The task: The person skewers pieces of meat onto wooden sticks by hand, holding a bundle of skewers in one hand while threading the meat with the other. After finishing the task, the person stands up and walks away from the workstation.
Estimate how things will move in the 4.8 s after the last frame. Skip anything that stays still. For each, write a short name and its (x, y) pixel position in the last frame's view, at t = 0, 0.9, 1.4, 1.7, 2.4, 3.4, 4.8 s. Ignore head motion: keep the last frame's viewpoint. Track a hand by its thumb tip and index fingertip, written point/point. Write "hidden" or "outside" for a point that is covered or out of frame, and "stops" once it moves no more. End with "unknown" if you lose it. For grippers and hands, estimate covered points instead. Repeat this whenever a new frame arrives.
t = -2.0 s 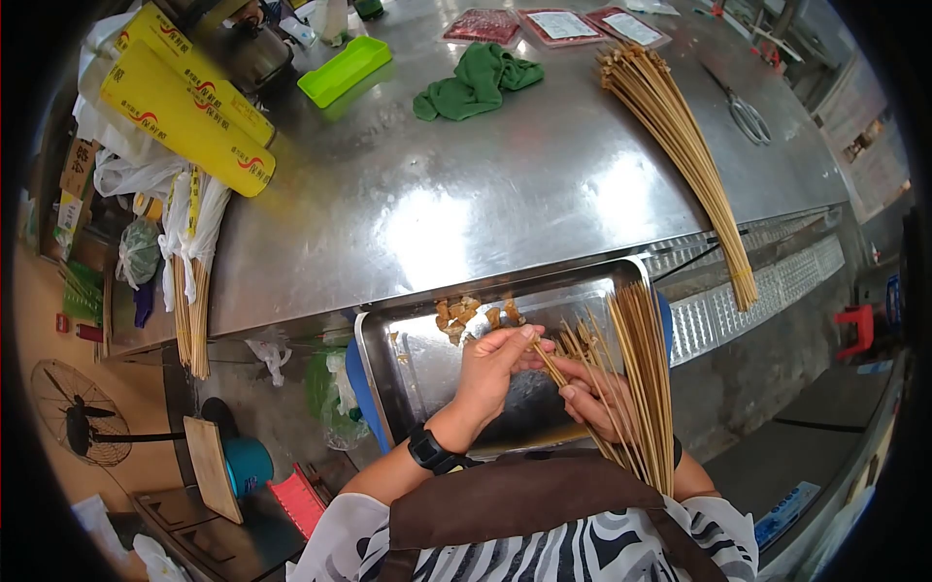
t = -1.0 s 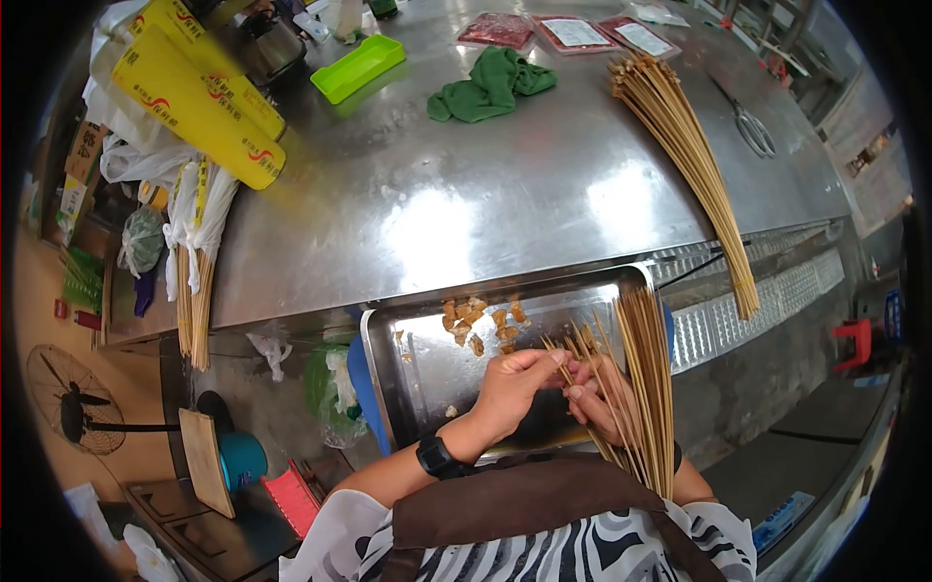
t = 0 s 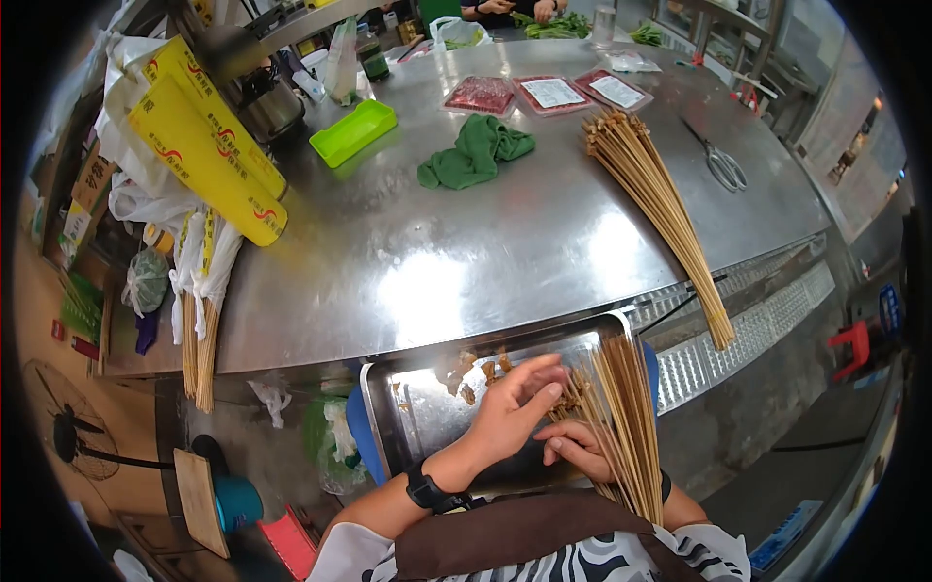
left hand: (554, 388)/(552, 361) (487, 385)/(486, 373) (490, 392)/(489, 381) (498, 375)/(488, 362) (513, 387)/(512, 371) (509, 385)/(519, 372) (514, 376)/(520, 365)
right hand: (556, 444)/(540, 440) (572, 425)/(559, 398) (573, 427)/(561, 399) (572, 426)/(560, 399) (571, 427)/(559, 398) (571, 429)/(558, 400) (562, 436)/(548, 408)

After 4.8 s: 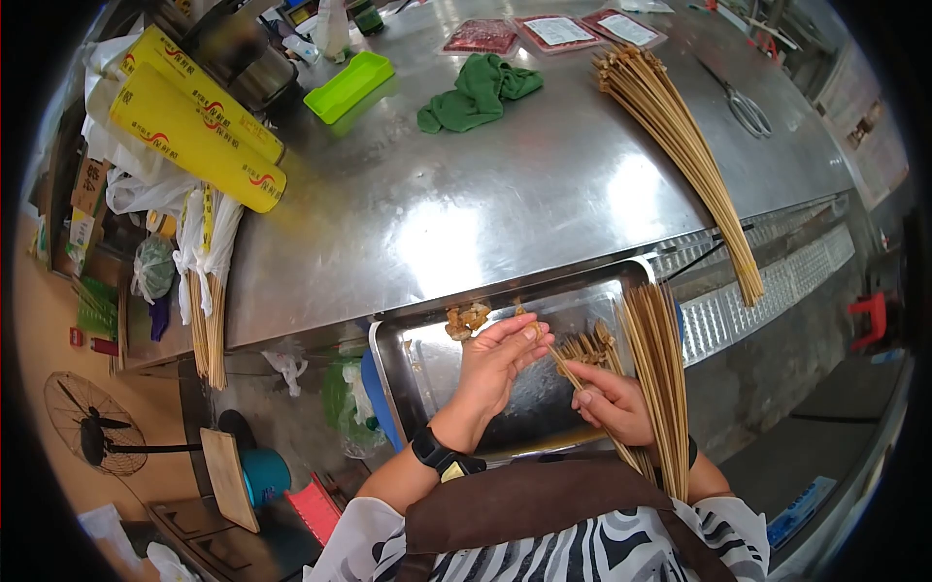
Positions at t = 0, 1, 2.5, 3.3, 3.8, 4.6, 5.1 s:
bunch of meat-tipped wooden skewers: (600, 402) (602, 402) (600, 399) (599, 400) (602, 401) (620, 403) (617, 414)
small piece of brown meat: (532, 333) (548, 344) (560, 348) (565, 355) hidden hidden hidden
left hand: (529, 330)/(536, 318) (541, 348)/(545, 332) (547, 337)/(563, 338) (556, 353)/(573, 351) (561, 360)/(576, 360) (566, 360)/(563, 350) (618, 333)/(614, 323)
right hand: (582, 398)/(567, 366) (586, 393)/(568, 363) (588, 391)/(577, 362) (589, 389)/(593, 380) (589, 392)/(591, 381) (592, 419)/(580, 412) (577, 412)/(561, 406)

